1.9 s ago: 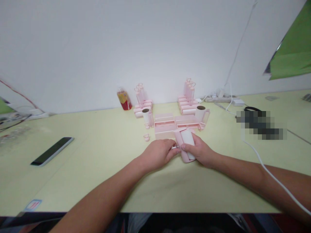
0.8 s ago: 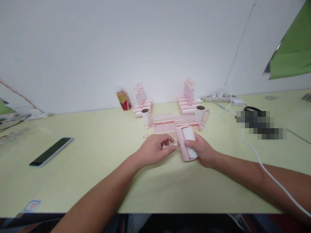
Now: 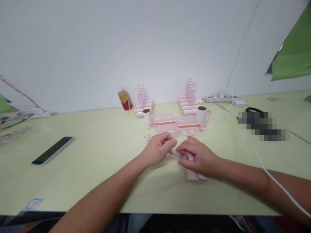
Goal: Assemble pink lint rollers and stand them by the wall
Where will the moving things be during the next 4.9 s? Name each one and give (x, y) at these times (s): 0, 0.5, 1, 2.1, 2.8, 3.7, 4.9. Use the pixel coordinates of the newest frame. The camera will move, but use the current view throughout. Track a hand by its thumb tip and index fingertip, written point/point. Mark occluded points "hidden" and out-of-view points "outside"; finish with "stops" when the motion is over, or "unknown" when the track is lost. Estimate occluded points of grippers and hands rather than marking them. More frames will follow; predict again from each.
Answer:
pink lint roller with clear handle: (193, 167) (193, 167) (193, 167) (195, 169) (195, 170) (188, 155) (181, 133)
pink heart-shaped handle cap: (148, 138) (147, 138) (162, 140) (161, 145) (161, 145) (191, 121) (219, 126)
left hand: (175, 140)/(171, 146) (150, 137)/(146, 140) (166, 138)/(159, 142) (165, 151)/(161, 157) (168, 151)/(162, 156) (165, 138)/(165, 129) (167, 142)/(168, 125)
right hand: (180, 161)/(178, 155) (181, 160)/(177, 154) (181, 159)/(178, 155) (177, 161)/(181, 159) (178, 160)/(183, 161) (187, 144)/(188, 145) (201, 124)/(196, 130)

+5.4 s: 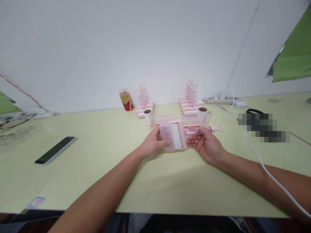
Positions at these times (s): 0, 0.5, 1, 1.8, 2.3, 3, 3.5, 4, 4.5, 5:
pink lint roller with clear handle: (179, 135) (176, 138) (170, 136) (168, 96) (169, 98) (171, 100) stops
pink heart-shaped handle cap: (217, 128) (215, 129) (207, 123) hidden hidden hidden hidden hidden hidden hidden
white sticky paper roll: (202, 115) (202, 115) (202, 115) (202, 115) (202, 115) (202, 115) (200, 115) (202, 105) (177, 140) (172, 138)
left hand: (172, 143)/(171, 127) (175, 144)/(176, 131) (163, 130)/(174, 132) (172, 135)/(179, 141) (177, 141)/(179, 146) (180, 146)/(181, 147) (181, 146)/(182, 147) (181, 146)/(182, 146) (181, 148)/(178, 135) (178, 142)/(175, 140)
right hand: (198, 127)/(191, 133) (195, 130)/(186, 135) (197, 129)/(196, 121) (167, 81)/(172, 80) unknown

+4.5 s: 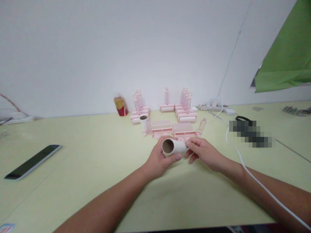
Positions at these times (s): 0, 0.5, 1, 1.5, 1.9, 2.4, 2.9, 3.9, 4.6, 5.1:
white sticky paper roll: (174, 147) (170, 146) (172, 152) (172, 152) (176, 155) (176, 155) (177, 155) (175, 150) (167, 146) (170, 149)
round pink end cap: (188, 140) (189, 139) (191, 145) (189, 143) (188, 151) (188, 151) (187, 151) (183, 143) (167, 131) hidden
round pink end cap: (181, 139) (181, 139) (181, 139) (181, 139) (181, 139) (181, 139) (181, 139) (181, 139) (181, 139) (188, 149)
left hand: (181, 156)/(176, 143) (177, 150)/(173, 147) (180, 155)/(175, 152) (181, 158)/(177, 151) (183, 166)/(181, 153) (184, 166)/(182, 152) (184, 167)/(183, 153) (183, 161)/(180, 148) (172, 146)/(162, 127) (167, 138)/(158, 139)
right hand: (186, 143)/(185, 149) (191, 142)/(187, 140) (193, 148)/(191, 146) (191, 142)/(186, 140) (189, 148)/(185, 146) (187, 149)/(186, 151) (188, 147)/(186, 148) (195, 147)/(193, 136) (187, 150)/(182, 141) (187, 152)/(186, 148)

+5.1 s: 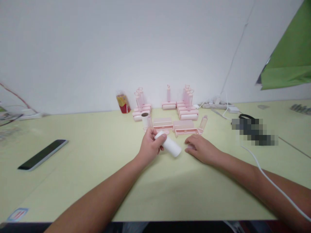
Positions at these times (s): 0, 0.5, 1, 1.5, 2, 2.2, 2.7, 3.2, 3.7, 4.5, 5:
white sticky paper roll: (170, 145) (169, 141) (170, 142) (173, 146) (177, 152) (176, 151) (176, 150) (176, 148) stops
round pink end cap: (188, 146) (188, 148) (189, 142) (188, 141) (186, 144) (187, 144) (186, 145) (185, 143) (182, 141) stops
left hand: (166, 134)/(157, 135) (166, 143)/(163, 136) (168, 145)/(162, 140) (170, 151)/(165, 142) (181, 163)/(181, 150) (180, 162)/(178, 150) (180, 162)/(178, 150) (180, 159)/(177, 148) stops
right hand: (187, 149)/(186, 145) (189, 151)/(187, 149) (190, 144)/(197, 148) (188, 146)/(192, 148) (188, 150)/(191, 150) (188, 150)/(191, 149) (187, 152)/(189, 149) (188, 152)/(188, 143) (189, 153)/(187, 139) (201, 135)/(198, 134) (198, 139)/(198, 140)

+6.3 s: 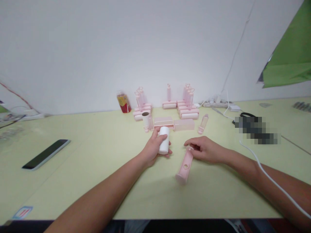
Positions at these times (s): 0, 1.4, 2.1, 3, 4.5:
white sticky paper roll: (164, 140) (164, 141) (167, 144) (172, 153) (174, 147)
pink roller frame: (185, 166) (176, 162) (175, 161) (176, 167) (177, 156)
left hand: (168, 135)/(165, 129) (168, 135)/(167, 131) (173, 139)/(170, 132) (177, 153)/(180, 138) (176, 151)/(180, 136)
right hand: (191, 151)/(187, 151) (188, 158)/(188, 158) (188, 159)/(187, 157) (186, 156)/(188, 157) (186, 149)/(187, 148)

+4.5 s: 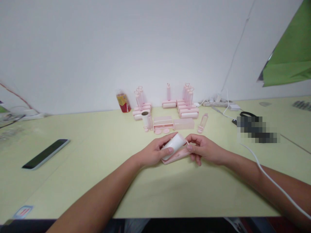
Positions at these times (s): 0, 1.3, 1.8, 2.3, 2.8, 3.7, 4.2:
white sticky paper roll: (173, 146) (178, 149) (176, 150) (176, 150) (176, 153) (176, 153) (175, 150)
pink roller frame: (177, 155) (185, 152) (186, 152) (186, 152) (187, 151) (187, 152) (185, 149)
left hand: (175, 150)/(179, 136) (181, 157)/(182, 141) (185, 160)/(179, 145) (184, 161)/(179, 147) (184, 164)/(180, 149) (184, 164)/(180, 150) (183, 160)/(178, 147)
right hand: (186, 148)/(186, 147) (186, 148)/(190, 152) (182, 154)/(187, 155) (182, 155)/(186, 156) (182, 157)/(189, 155) (182, 157)/(189, 155) (181, 154)/(185, 153)

